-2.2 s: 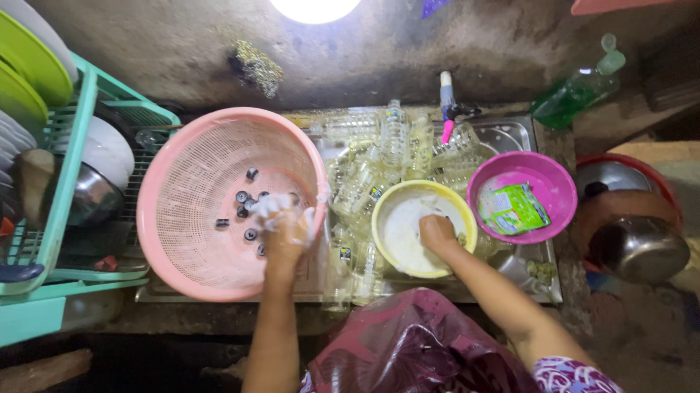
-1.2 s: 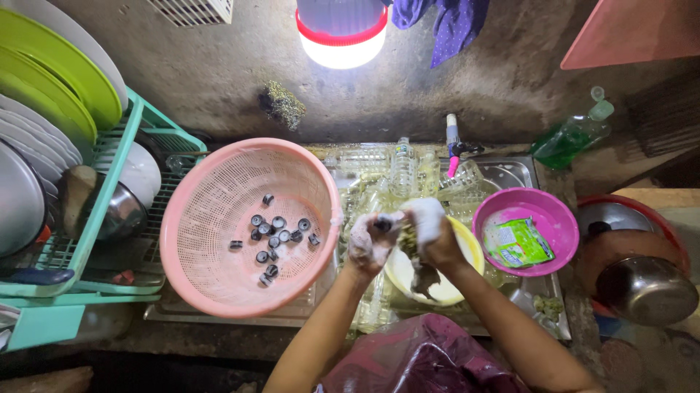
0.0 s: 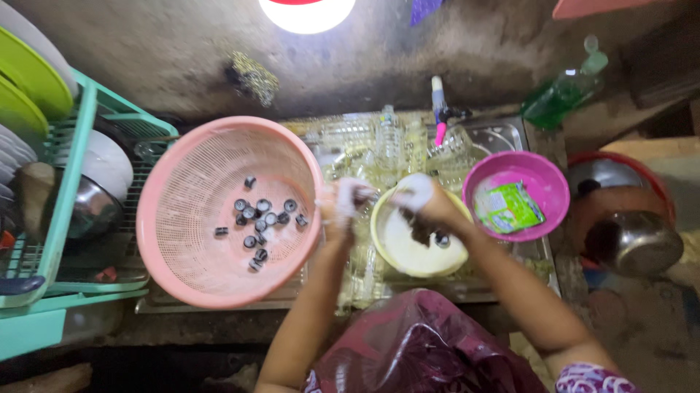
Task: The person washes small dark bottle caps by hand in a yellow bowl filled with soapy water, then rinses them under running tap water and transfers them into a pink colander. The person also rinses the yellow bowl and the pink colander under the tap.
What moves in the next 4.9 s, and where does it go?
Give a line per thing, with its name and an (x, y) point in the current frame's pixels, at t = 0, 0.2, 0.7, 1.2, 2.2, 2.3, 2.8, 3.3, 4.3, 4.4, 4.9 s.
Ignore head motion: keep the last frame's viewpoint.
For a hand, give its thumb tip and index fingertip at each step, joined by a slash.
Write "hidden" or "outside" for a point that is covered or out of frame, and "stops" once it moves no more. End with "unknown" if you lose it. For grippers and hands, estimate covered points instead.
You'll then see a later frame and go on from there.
soapy green scrubbing cloth: (420, 218) (445, 231) (409, 223) (389, 212) (422, 228) (431, 229) (408, 237) (404, 235) (404, 238) (402, 239) (409, 234)
small dark bottle cap: (359, 199) (281, 199) hidden hidden hidden hidden hidden hidden hidden hidden hidden
small dark bottle cap: (442, 239) (424, 230) (387, 211) (381, 192) (308, 194) (298, 195) hidden hidden hidden hidden hidden
small dark bottle cap: hidden hidden hidden hidden (399, 220) (396, 221) (391, 214) (385, 215) (376, 218) hidden hidden
left hand: (353, 183)/(361, 184) (293, 186)/(288, 189) (385, 198)/(389, 195) (379, 185)/(390, 184) (350, 198)/(346, 189) (306, 193)/(304, 186) (388, 207)/(390, 203) (385, 201)/(389, 196) (365, 219)/(373, 218) (326, 210)/(331, 211) (380, 199)/(380, 192)
right hand: (395, 198)/(397, 198) (422, 201)/(428, 201) (391, 211)/(396, 220) (387, 220)/(383, 208) (395, 199)/(400, 195) (401, 219)/(404, 219) (394, 210)/(389, 209) (400, 218)/(388, 220) (396, 194)/(395, 194) (414, 214)/(416, 215) (402, 214)/(399, 205)

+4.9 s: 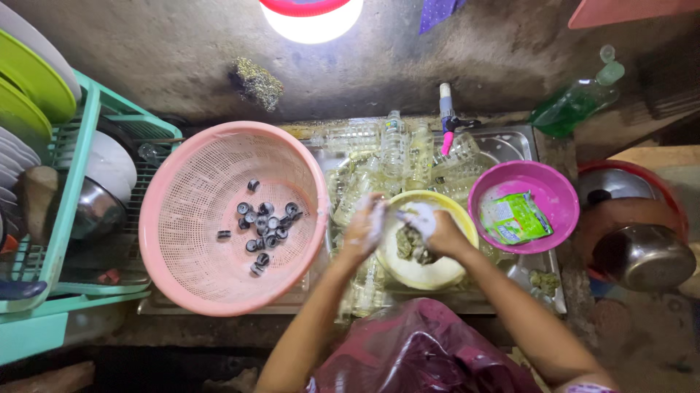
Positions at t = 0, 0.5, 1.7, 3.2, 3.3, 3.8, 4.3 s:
magenta plastic bowl: (524, 207) (524, 207) (524, 207) (524, 207) (524, 207) (524, 207) (567, 193)
soapy green scrubbing cloth: (413, 240) (407, 235) (413, 250) (404, 228) (406, 223) (510, 203) (568, 184)
left hand: (384, 205)/(384, 197) (393, 203)/(398, 205) (399, 219)/(393, 215) (380, 212)/(395, 213) (386, 216)/(396, 217) (410, 232)/(406, 220) (406, 241)/(407, 233)
right hand: (406, 220)/(403, 210) (398, 232)/(395, 217) (402, 234)/(398, 229) (387, 220)/(391, 211) (392, 218)/(400, 203) (498, 221)/(503, 217) (544, 229)/(541, 228)

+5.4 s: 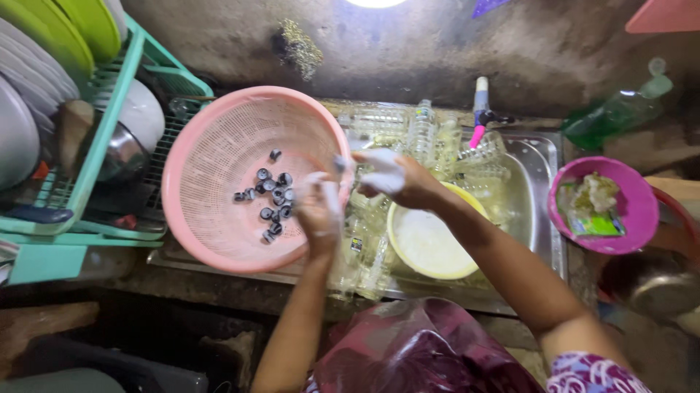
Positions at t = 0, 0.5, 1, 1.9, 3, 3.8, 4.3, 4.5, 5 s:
yellow plastic bowl: (437, 230) (442, 234) (540, 190) (464, 185) (463, 206) (450, 213) stops
left hand: (325, 186)/(329, 180) (382, 231)/(383, 227) (434, 232)/(433, 224) (414, 171)/(411, 165) (424, 186)/(412, 165) (421, 193)/(427, 190) (430, 175)/(439, 170) (433, 179)/(442, 174) (447, 183)/(448, 174)
right hand: (372, 181)/(362, 163) (452, 291)/(453, 284) (554, 241)/(554, 237) (480, 229)/(473, 227) (489, 249)/(485, 248) (422, 165)/(423, 170) (429, 174)/(427, 173) (427, 183)/(423, 179) (485, 216)/(499, 201)

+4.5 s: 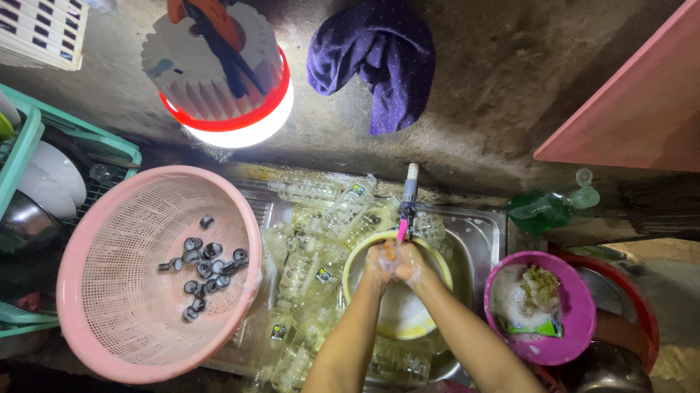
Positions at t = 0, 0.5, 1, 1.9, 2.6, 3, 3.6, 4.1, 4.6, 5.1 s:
yellow plastic bowl: (398, 285) (401, 281) (411, 260) (417, 249) (420, 263) (419, 268) (247, 197) (310, 226) (423, 269) (407, 283)
pink colander: (160, 276) (160, 276) (160, 276) (197, 295) (196, 284) (194, 289) stops
left hand: (389, 236)/(398, 231) (404, 240)/(407, 229) (337, 253)/(336, 246) (301, 303)/(296, 285) (339, 352)/(294, 309) (369, 310)/(355, 293) (266, 205)/(272, 205) (280, 221)/(282, 225) (296, 208)/(293, 206) (239, 242)/(230, 243)
right hand: (381, 240)/(379, 234) (438, 280)/(454, 265) (447, 273)/(449, 264) (452, 256)/(453, 243) (464, 268)/(465, 255) (468, 269)/(467, 254) (261, 200)/(245, 190) (354, 229)/(344, 226) (469, 266)/(474, 257) (455, 280)/(478, 265)

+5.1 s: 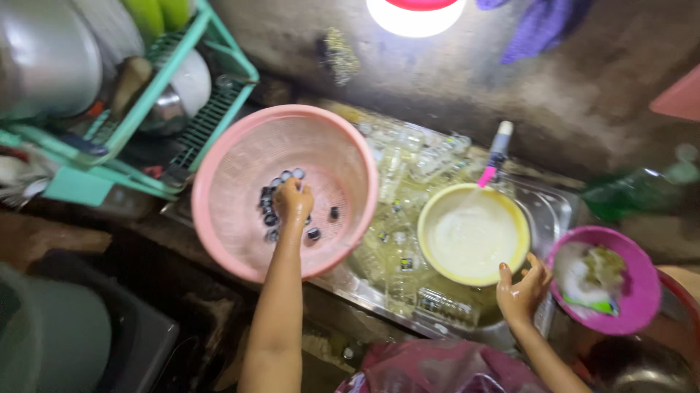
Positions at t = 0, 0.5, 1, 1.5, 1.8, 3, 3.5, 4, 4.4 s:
yellow plastic bowl: (474, 234) (474, 234) (474, 234) (474, 234) (474, 234) (474, 234) (461, 245) (446, 256) (440, 255)
pink colander: (285, 194) (293, 190) (401, 232) (494, 220) (457, 219) (254, 173) stops
bunch of dark bottle caps: (284, 207) (284, 207) hidden hidden hidden (453, 232) (448, 247) (434, 257) (439, 265)
left hand: (308, 184)/(299, 183) (223, 231)/(211, 225) (426, 215)/(417, 167) (649, 206)/(636, 173) (542, 205)/(534, 163) (329, 251)/(326, 246) (411, 237)/(419, 214) (402, 247)/(402, 233) (428, 282)/(427, 247)
right hand: (503, 264)/(530, 255) (371, 199)/(376, 187) (463, 278)/(453, 254) (467, 290)/(457, 266) (456, 284)/(447, 260) (441, 260)/(449, 231) (444, 247)/(442, 225) (434, 251)/(432, 228) (438, 263)/(438, 239)

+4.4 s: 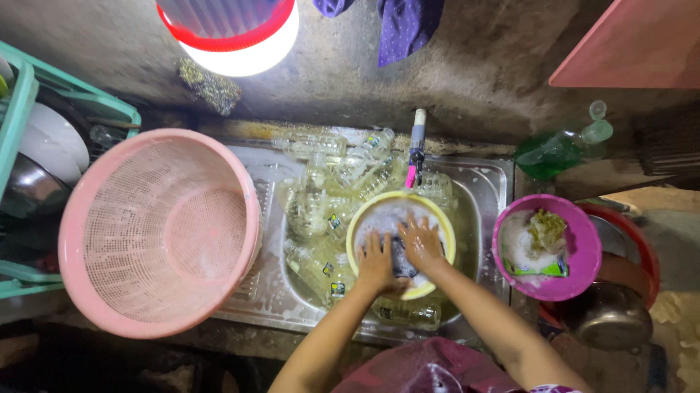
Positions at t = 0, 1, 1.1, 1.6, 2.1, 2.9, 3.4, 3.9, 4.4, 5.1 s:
yellow plastic bowl: (400, 245) (400, 245) (400, 245) (400, 245) (400, 245) (401, 236) (412, 245) (407, 248) (415, 255) (403, 251)
bunch of dark bottle caps: (399, 253) (395, 237) (398, 231) (393, 226) (400, 232) (399, 237) (399, 237) (398, 261) (408, 261) (517, 243)
left hand: (395, 269)/(386, 234) (394, 240)/(376, 214) (396, 258)/(380, 217) (396, 239)/(375, 206) (383, 230)/(378, 209) (355, 225)/(349, 214) (375, 275)/(374, 252) (374, 287)/(372, 262) (378, 288)/(376, 260) (370, 290)/(366, 262)
right hand: (400, 247)/(395, 223) (404, 227)/(395, 210) (397, 236)/(400, 205) (402, 244)/(404, 205) (421, 201)/(428, 186) (431, 234)/(438, 228) (417, 246)/(424, 213) (407, 294)/(392, 258) (401, 264)/(398, 247) (499, 236)/(501, 215)

